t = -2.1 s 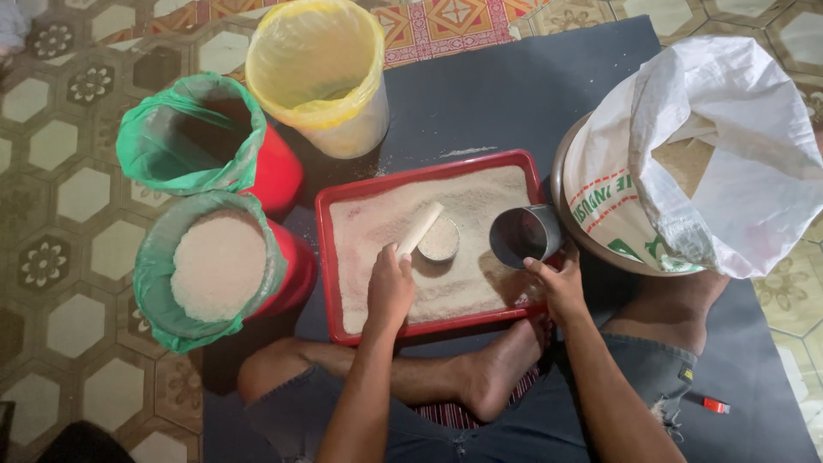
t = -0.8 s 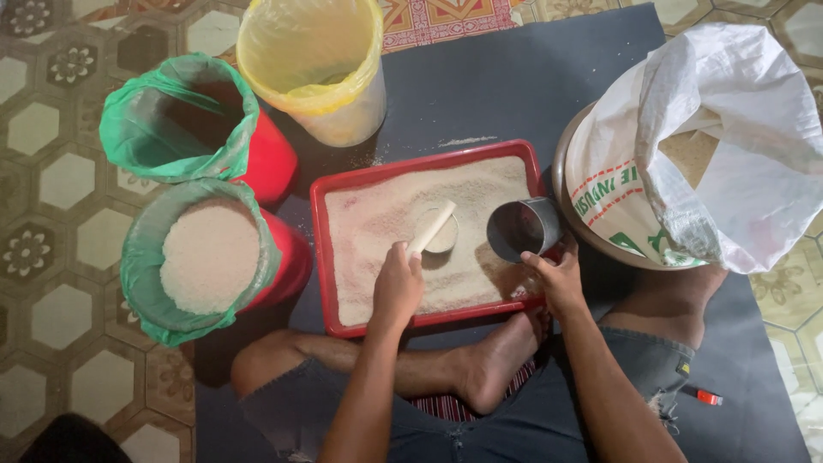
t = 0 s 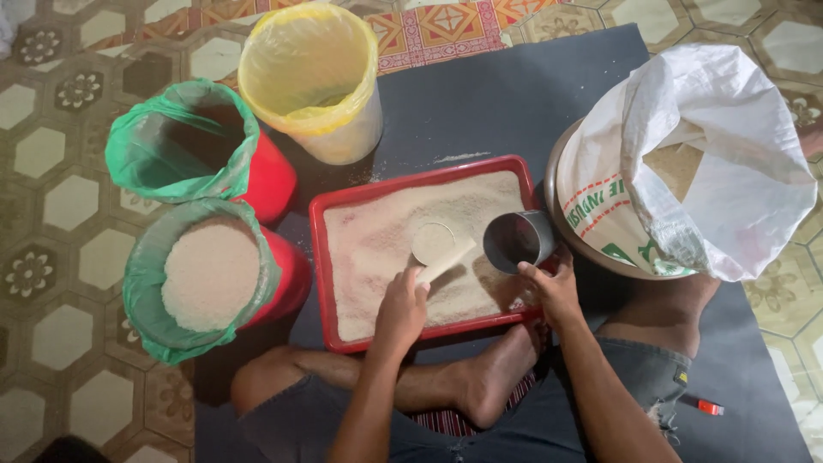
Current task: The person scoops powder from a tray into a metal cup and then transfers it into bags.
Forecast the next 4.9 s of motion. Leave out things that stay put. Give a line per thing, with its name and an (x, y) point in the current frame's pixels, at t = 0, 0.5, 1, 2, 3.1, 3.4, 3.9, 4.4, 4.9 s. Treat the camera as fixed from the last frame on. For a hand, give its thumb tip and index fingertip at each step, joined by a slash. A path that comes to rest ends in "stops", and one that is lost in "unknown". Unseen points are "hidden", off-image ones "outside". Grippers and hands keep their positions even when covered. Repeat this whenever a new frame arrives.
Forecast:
small steel measuring cup: (433, 244) (433, 244) (435, 248) (264, 245) (228, 254) (225, 255) stops
white leveling stick: (444, 264) (444, 294) (444, 304) stops
left hand: (428, 289)/(422, 273) (424, 312)/(423, 294) (455, 270)/(409, 236) (283, 236)/(215, 237) (190, 241)/(179, 256) (186, 243)/(178, 251) (187, 245)/(185, 247) (180, 235)/(177, 260) (176, 245)/(188, 255)

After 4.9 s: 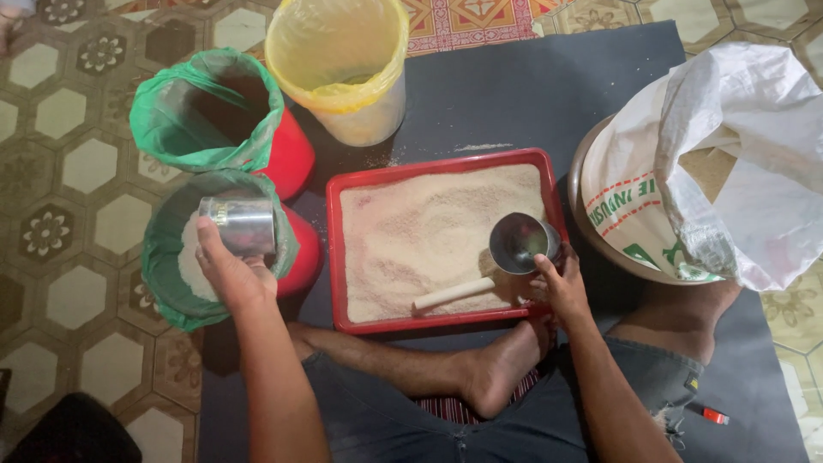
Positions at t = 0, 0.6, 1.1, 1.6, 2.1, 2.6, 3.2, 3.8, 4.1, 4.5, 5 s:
left hand: (196, 214)/(206, 225) (192, 214)/(204, 218) (191, 215)/(200, 213) (191, 213)/(199, 211) (190, 210)/(195, 211) (188, 211)/(199, 209) (188, 207)/(207, 209) (185, 210)/(206, 217) stops

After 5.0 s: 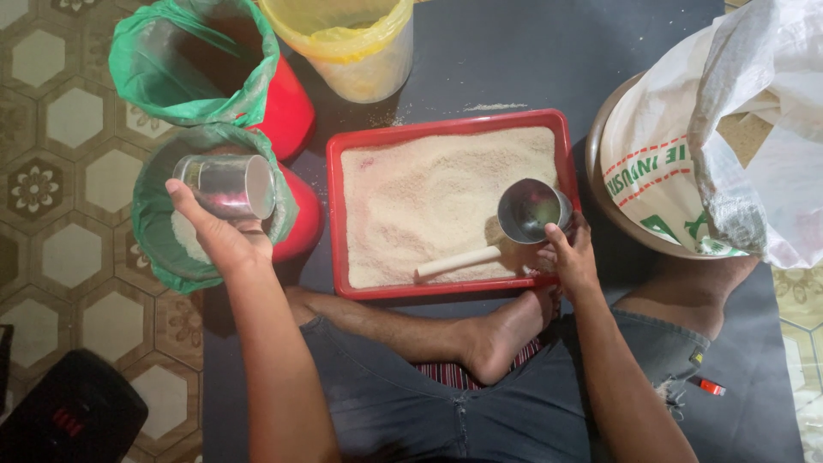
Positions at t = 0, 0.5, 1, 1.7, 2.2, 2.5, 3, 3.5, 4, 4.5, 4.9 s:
small steel measuring cup: (226, 186) (229, 188) (230, 185) (407, 221) (419, 204) (423, 207) (447, 193) (367, 160) (403, 167) (439, 183) (409, 201)
large steel mug: (534, 212) (533, 212) (533, 211) (534, 210) (536, 181) (515, 204) (515, 199) (537, 160) (495, 154) (496, 190) (525, 202)
left hand: (165, 165)/(192, 176) (172, 168)/(195, 175) (178, 161)/(191, 167) (396, 194)/(376, 213) (432, 229)/(398, 180) (441, 226)/(392, 198) (460, 194)/(416, 197) (388, 164)/(335, 159) (424, 186)/(376, 163) (464, 189)/(413, 175) (432, 225)/(379, 190)
right hand: (551, 221)/(577, 209) (550, 220)/(578, 209) (549, 217)/(578, 208) (535, 220)/(577, 205) (512, 220)/(588, 168) (488, 241)/(558, 189) (505, 214)/(534, 209) (509, 181)/(582, 161) (476, 198)/(536, 141) (482, 213)/(516, 194) (534, 214)/(550, 217)

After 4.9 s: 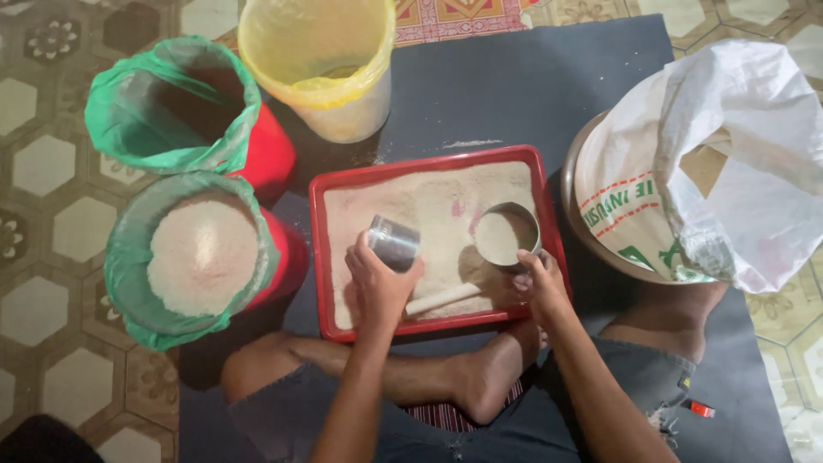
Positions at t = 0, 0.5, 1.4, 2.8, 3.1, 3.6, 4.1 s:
small steel measuring cup: (393, 243) (442, 236) stops
large steel mug: (507, 235) (514, 223) (506, 212) stops
white leveling stick: (444, 297) (444, 297) (448, 295) (415, 280) stops
left hand: (417, 264)/(364, 231) (447, 267)/(455, 258) (438, 304)/(436, 287) (401, 293)/(402, 277) stops
right hand: (516, 248)/(532, 249) (509, 242)/(548, 225) (491, 247)/(554, 210) (484, 247)/(558, 205) (483, 250)/(555, 204) (480, 255)/(552, 205) (479, 257)/(550, 204)

